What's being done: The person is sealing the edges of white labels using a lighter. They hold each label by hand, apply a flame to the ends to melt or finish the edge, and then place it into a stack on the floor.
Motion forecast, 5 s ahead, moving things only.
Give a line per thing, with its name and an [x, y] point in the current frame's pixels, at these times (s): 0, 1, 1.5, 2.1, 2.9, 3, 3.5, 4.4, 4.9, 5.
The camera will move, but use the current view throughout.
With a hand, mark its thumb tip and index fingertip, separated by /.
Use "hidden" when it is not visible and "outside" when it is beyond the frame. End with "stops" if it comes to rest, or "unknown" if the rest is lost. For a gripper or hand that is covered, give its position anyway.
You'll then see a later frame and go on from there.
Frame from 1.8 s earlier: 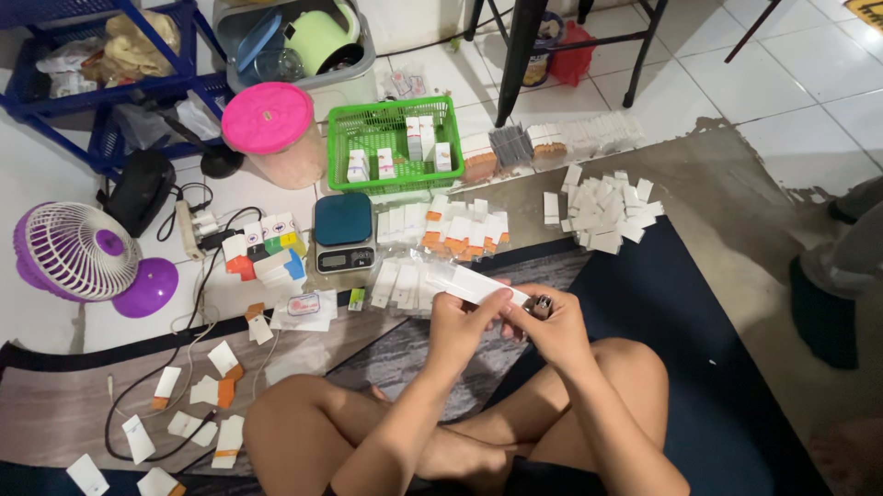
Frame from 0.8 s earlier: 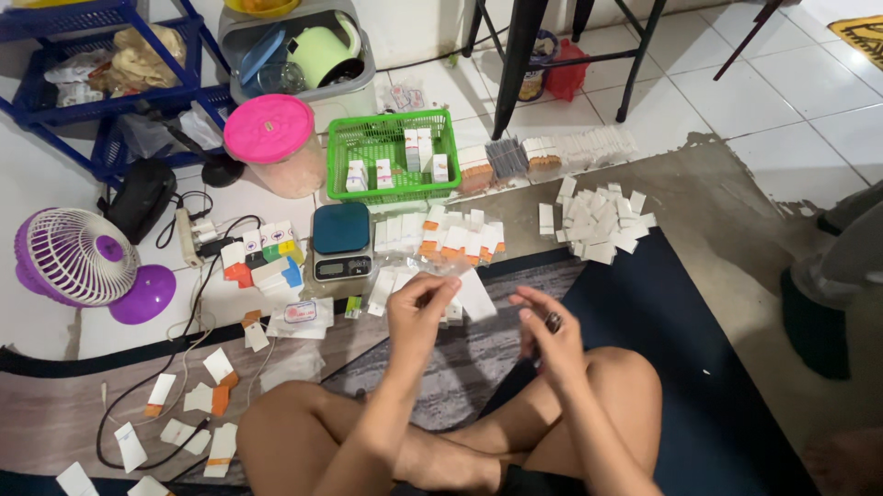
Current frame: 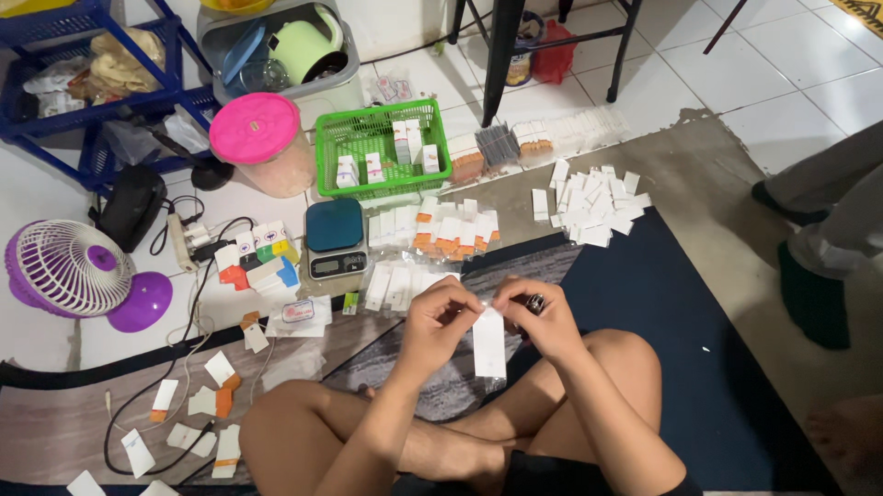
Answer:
small red and metal stapler: [533, 306] [522, 311] [546, 299] [538, 308] [579, 319] [578, 316] [564, 316] [538, 326] [523, 319] [506, 314]
white label in clear sleeve: [488, 342] [476, 323] [492, 318] [510, 308] [502, 297] [543, 238] [551, 198] stops
white label in clear sleeve: hidden hidden hidden hidden hidden hidden hidden [405, 280] [417, 294] [437, 297]
left hand: [483, 306]/[482, 308] [475, 307]/[476, 308] [493, 313]/[490, 314] [507, 315]/[507, 317] [502, 314]/[494, 303] [553, 262]/[525, 234] [431, 304]/[408, 291] [422, 287]/[400, 279] [425, 278]/[418, 282] [447, 279]/[440, 278]
right hand: [492, 303]/[496, 305] [488, 299]/[491, 294] [579, 261]/[562, 289] [566, 266]/[555, 296] [604, 286]/[594, 305] [596, 282]/[588, 302] [575, 281]/[568, 300] [522, 286]/[529, 303] [493, 299]/[494, 296] [472, 308]/[474, 293]

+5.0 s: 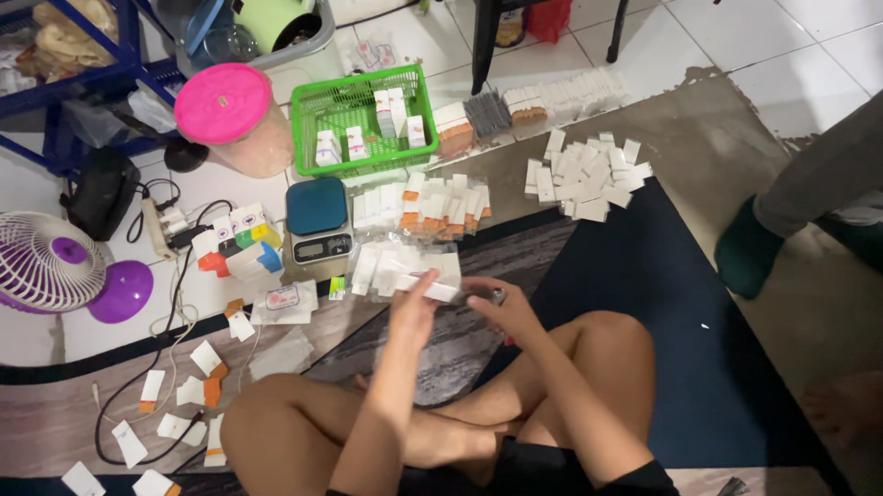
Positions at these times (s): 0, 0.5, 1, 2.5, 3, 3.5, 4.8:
small red and metal stapler: [501, 306] [508, 295] [517, 292] [535, 289] [528, 296] [541, 300] [522, 308]
white label in clear sleeve: [428, 288] [449, 294] [463, 286] [476, 295] [465, 305] [472, 314] [461, 293]
left hand: [438, 269]/[431, 268] [461, 275]/[453, 271] [429, 282]/[429, 275] [440, 301]/[442, 296] [460, 310]/[455, 293] [451, 303]/[451, 296] [465, 296]/[463, 317]
right hand: [465, 301]/[467, 284] [471, 287]/[472, 282] [482, 281]/[482, 276] [499, 281]/[497, 276] [488, 290]/[487, 285] [500, 300]/[495, 293] [479, 310]/[476, 301]

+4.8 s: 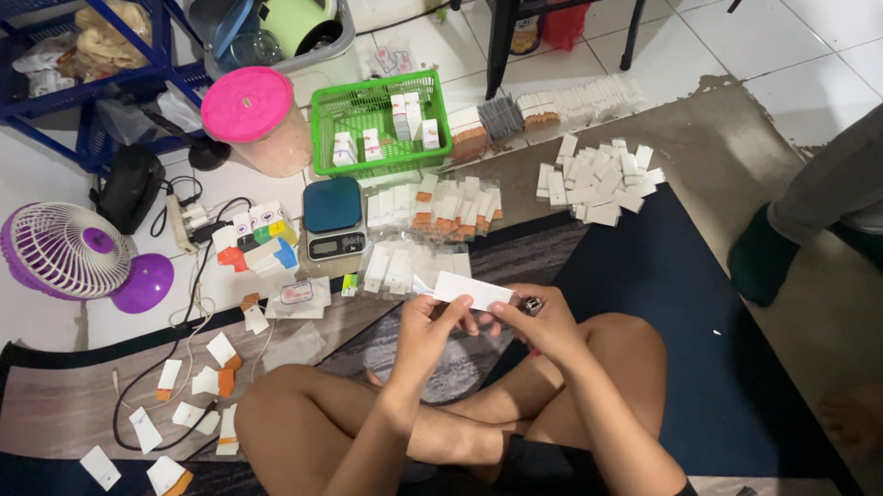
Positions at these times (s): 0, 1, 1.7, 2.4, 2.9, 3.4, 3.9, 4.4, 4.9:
small red and metal stapler: [531, 309] [526, 327] [532, 298] [529, 302] [528, 306] [550, 297] [539, 304] [549, 297] [582, 302]
white label in clear sleeve: [472, 292] [458, 283] [481, 333] [482, 317] [478, 317] [493, 312] [493, 313] [500, 324] [550, 180]
left hand: [475, 295]/[473, 316] [444, 270]/[444, 272] [480, 299]/[482, 292] [493, 305]/[480, 295] [484, 297]/[481, 295] [494, 306]/[487, 306] [504, 313]/[501, 314] [497, 343]/[493, 331] [562, 206]/[521, 188]
right hand: [489, 309]/[486, 300] [507, 299]/[498, 287] [490, 291]/[492, 289] [493, 289]/[501, 280] [493, 292]/[500, 279] [577, 263]/[566, 274] [573, 265]/[557, 292] [576, 257]/[564, 283] [607, 266]/[598, 287]

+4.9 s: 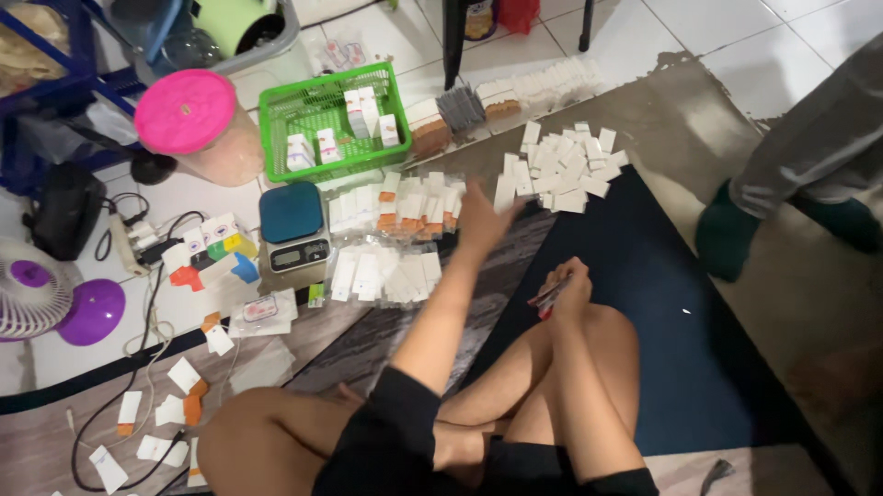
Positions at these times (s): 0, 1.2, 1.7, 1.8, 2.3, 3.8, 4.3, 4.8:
small red and metal stapler: [550, 295] [538, 293] [485, 303] [485, 301] [497, 292] [496, 294] [497, 301] [499, 303]
white label in clear sleeve: hidden [386, 292] [437, 274] [446, 279] [465, 260] [453, 283] [454, 285] [453, 293]
left hand: [524, 198]/[482, 182] [377, 287]/[375, 277] [433, 258]/[426, 256] [442, 264]/[432, 261] [448, 286]/[444, 283] [427, 279]/[429, 274] [428, 282]/[418, 278] [441, 287]/[437, 283]
right hand: [573, 256]/[565, 278] [547, 252]/[542, 274] [458, 288]/[458, 282] [458, 292]/[458, 285] [472, 275]/[474, 271] [468, 275]/[468, 270] [468, 276]/[468, 275] [470, 285]/[466, 278]

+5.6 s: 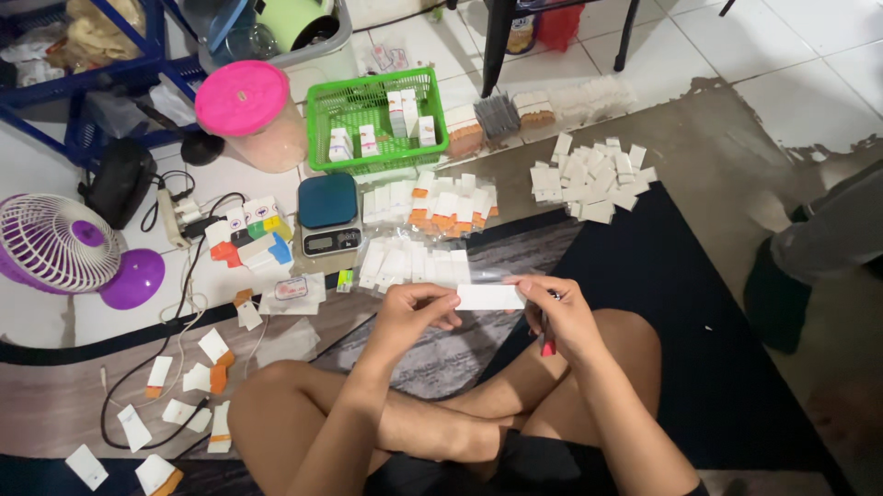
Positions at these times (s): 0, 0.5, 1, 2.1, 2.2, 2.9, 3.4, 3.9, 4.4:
small red and metal stapler: [549, 314] [553, 308] [551, 316] [534, 313] [531, 318] [513, 334] [526, 333] [564, 317] [539, 294]
white label in clear sleeve: [490, 296] [485, 303] [484, 321] [476, 294] [474, 291] [473, 291] [478, 289] [473, 294] [485, 328]
left hand: [461, 299]/[461, 298] [458, 303]/[455, 305] [463, 308]/[464, 305] [491, 292]/[484, 318] [485, 295]/[476, 315] [451, 275]/[454, 276] [454, 269]/[455, 261] [470, 282]/[468, 274] [486, 294]/[488, 287]
right hand: [520, 280]/[509, 275] [515, 289]/[505, 282] [514, 309]/[503, 296] [491, 303]/[489, 282] [488, 311]/[485, 304] [481, 315]/[478, 307] [494, 317]/[498, 296] [539, 308]/[531, 300] [492, 292]/[495, 285]

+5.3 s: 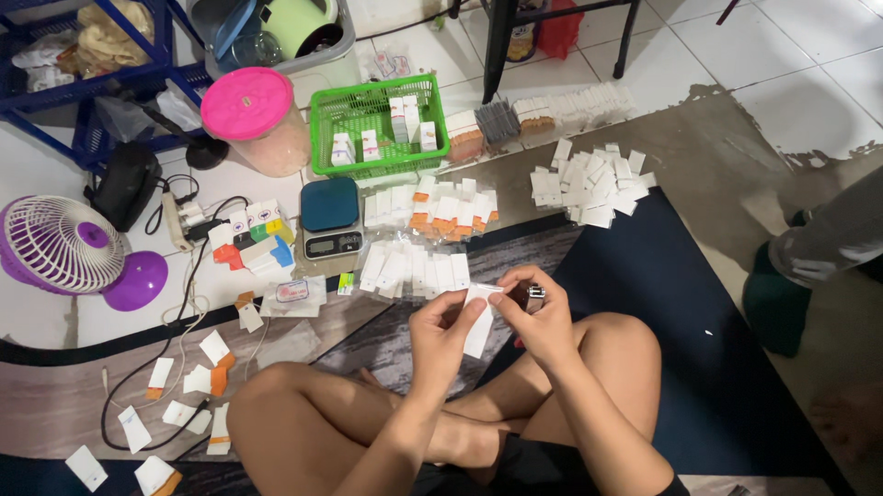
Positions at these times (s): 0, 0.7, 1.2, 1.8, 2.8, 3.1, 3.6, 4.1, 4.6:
small red and metal stapler: [533, 298] [535, 304] [533, 304] [566, 293] [570, 295] [570, 296] [535, 303] [517, 294] [520, 292]
white label in clear sleeve: [479, 320] [479, 317] [487, 324] [476, 323] [533, 187] stops
left hand: [485, 301]/[479, 295] [500, 307]/[496, 309] [508, 309]/[507, 311] [480, 332]/[476, 318] [468, 276]/[448, 272] [459, 284]/[450, 276] [467, 268]/[459, 264] [461, 274]/[452, 263] [433, 278]/[430, 284]
right hand: [494, 293]/[505, 282] [564, 268]/[543, 292] [564, 266]/[546, 292] [591, 256]/[575, 276] [589, 262]/[577, 278] [587, 265]/[577, 282] [519, 270]/[512, 274] [482, 287]/[484, 286] [487, 281]/[487, 281]

